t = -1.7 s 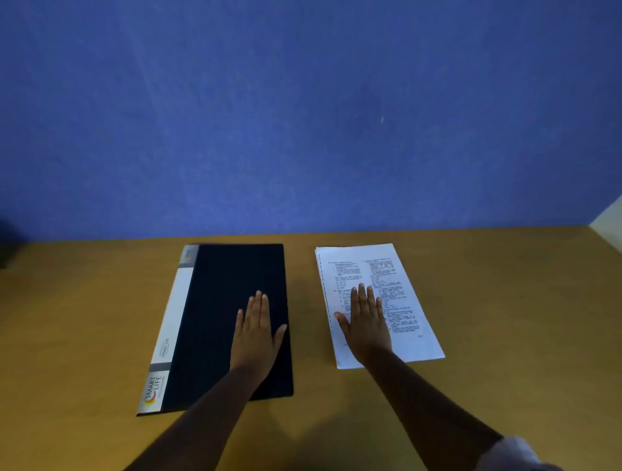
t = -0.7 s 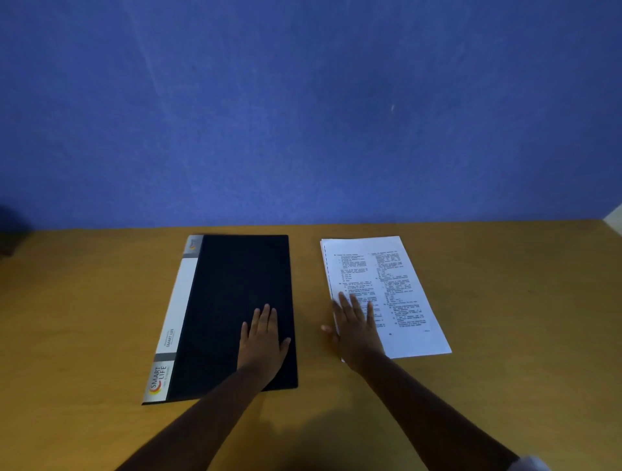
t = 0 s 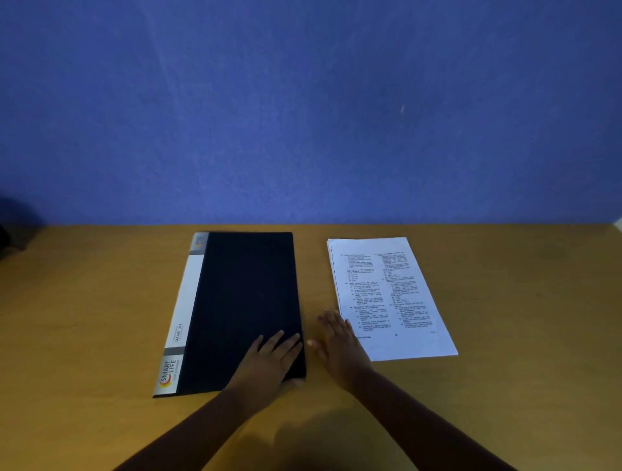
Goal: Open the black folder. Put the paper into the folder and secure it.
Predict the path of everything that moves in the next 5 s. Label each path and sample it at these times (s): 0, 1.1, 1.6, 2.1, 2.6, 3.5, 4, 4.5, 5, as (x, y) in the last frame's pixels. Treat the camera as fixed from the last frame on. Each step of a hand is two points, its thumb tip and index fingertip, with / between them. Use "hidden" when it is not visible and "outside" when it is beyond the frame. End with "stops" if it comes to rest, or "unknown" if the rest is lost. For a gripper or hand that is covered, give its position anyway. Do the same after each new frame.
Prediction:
black folder: (236, 308) (222, 301) (213, 309) (207, 313) (205, 312) stops
left hand: (304, 375)/(301, 333) (134, 298)/(153, 273) unknown
right hand: (308, 337)/(318, 312) (299, 356)/(303, 323) (299, 355)/(303, 322) (300, 356)/(304, 323) (300, 352)/(306, 323) (226, 306)/(242, 313) (216, 312)/(240, 312) (225, 285)/(241, 303) (235, 312)/(236, 311)

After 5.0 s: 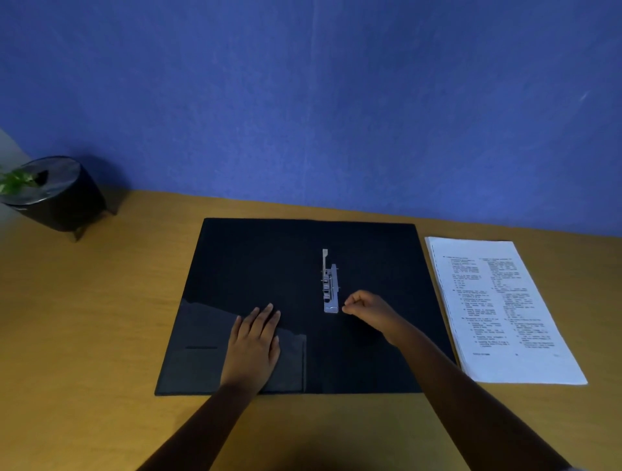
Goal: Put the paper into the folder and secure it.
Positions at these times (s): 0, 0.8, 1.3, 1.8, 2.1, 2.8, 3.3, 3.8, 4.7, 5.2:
stack of printed papers: (496, 306) (496, 306) (496, 306) (496, 306) (495, 310) (510, 303) (448, 287) (429, 269) (414, 278) (393, 284)
left hand: (274, 339)/(274, 323) (417, 372)/(426, 353) (444, 376)/(469, 352) (448, 381)/(465, 353) (454, 384)/(466, 354) (448, 339)/(423, 312) (404, 279)/(404, 269) (371, 272)/(382, 264) (367, 306)/(364, 300) (357, 314)/(347, 303)
right hand: (341, 308)/(342, 307) (508, 334)/(502, 334) (584, 361)/(589, 365) (570, 356)/(567, 367) (562, 347)/(566, 365) (573, 373)/(554, 355) (519, 371)/(508, 339) (494, 323)/(475, 287) (463, 343)/(456, 308) (450, 328)/(443, 303)

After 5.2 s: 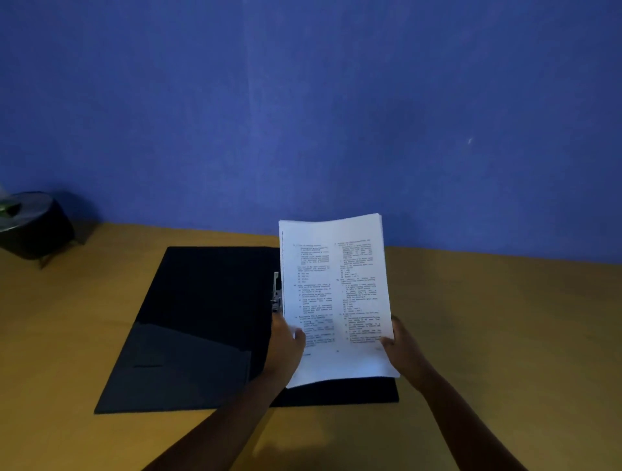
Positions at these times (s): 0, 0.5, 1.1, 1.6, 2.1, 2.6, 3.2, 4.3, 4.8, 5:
stack of printed papers: (334, 301) (338, 317) (326, 315) stops
left hand: (297, 328)/(289, 318) (286, 348)/(295, 336) (276, 348)/(276, 331) (278, 361)/(276, 333) (273, 349)/(272, 335) (261, 344)/(273, 335) (262, 345)/(274, 334) (290, 390)/(271, 338) stops
right hand: (385, 339)/(380, 318) (384, 346)/(374, 337) (368, 344)/(370, 328) (377, 327)/(374, 315) (373, 301)/(367, 293) (373, 287)/(372, 283) (366, 273)/(363, 279) (384, 337)/(375, 326) (384, 341)/(374, 324) (383, 343)/(374, 322)

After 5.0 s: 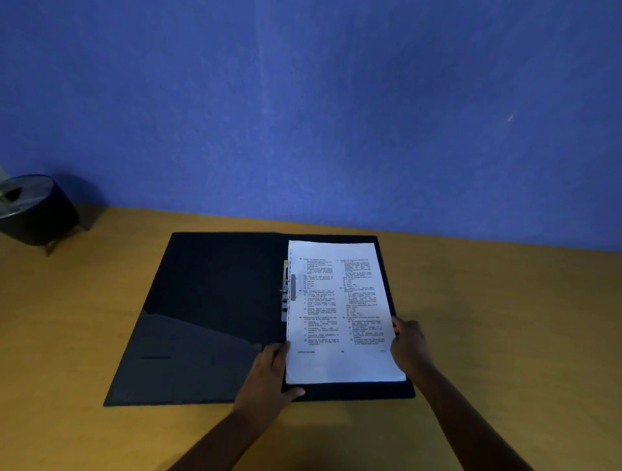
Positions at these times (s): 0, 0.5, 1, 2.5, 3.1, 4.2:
left hand: (305, 382)/(286, 333) (306, 384)/(282, 330) (293, 358)/(276, 327) (339, 355)/(347, 326) (343, 356)/(334, 335) (342, 350)/(333, 333)
right hand: (402, 339)/(392, 316) (392, 329)/(400, 307) (345, 309)/(353, 283) (348, 308)/(354, 283) (345, 305)/(348, 284) (277, 294)/(282, 296)

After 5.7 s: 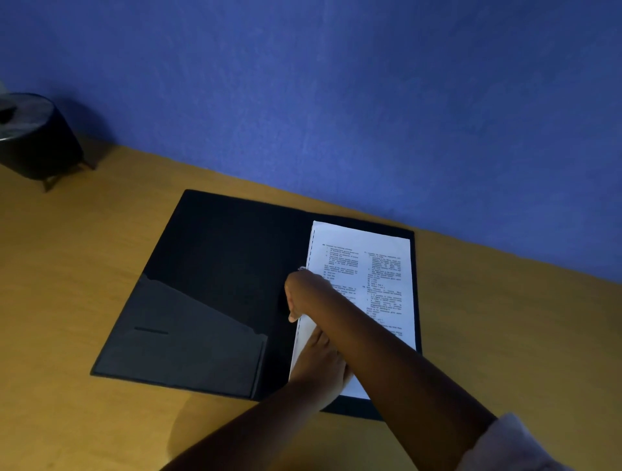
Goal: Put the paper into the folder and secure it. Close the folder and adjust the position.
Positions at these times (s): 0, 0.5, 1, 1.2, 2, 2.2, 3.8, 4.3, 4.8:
black folder: (275, 302) (275, 302) (275, 302) (275, 302) (275, 302) (275, 302) hidden (305, 321) (361, 322)
right hand: (289, 322)/(298, 298) (287, 311)/(296, 297) (283, 290)/(297, 291) (285, 286)/(294, 284) (286, 308)/(308, 271) (305, 303)/(321, 278) (399, 375)/(418, 360) (419, 375)/(414, 370) (453, 380)/(425, 378)

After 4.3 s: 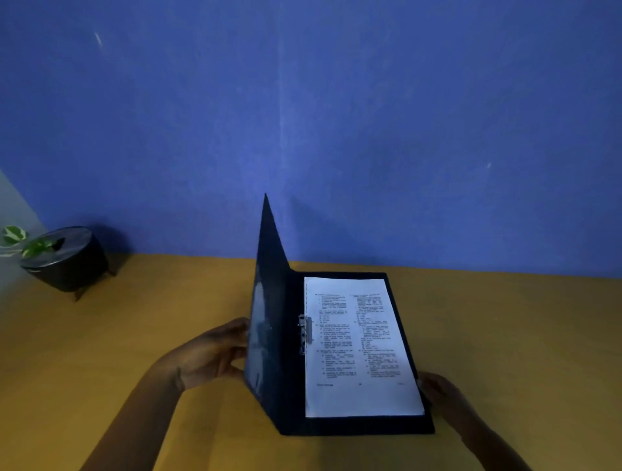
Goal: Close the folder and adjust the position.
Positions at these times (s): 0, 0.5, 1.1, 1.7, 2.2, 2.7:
black folder: (311, 345) (360, 350) (360, 347) (244, 339) (204, 331) (200, 325)
left hand: (261, 340)/(269, 329) (308, 390)/(308, 395) (307, 383)/(308, 384) (175, 384)/(183, 385) (121, 367)/(133, 367) (126, 354)/(120, 349)
right hand: (419, 384)/(415, 383) (446, 377)/(426, 387) (428, 402)/(429, 392) (310, 375)/(309, 355) (248, 379)/(254, 362) (258, 378)/(251, 367)

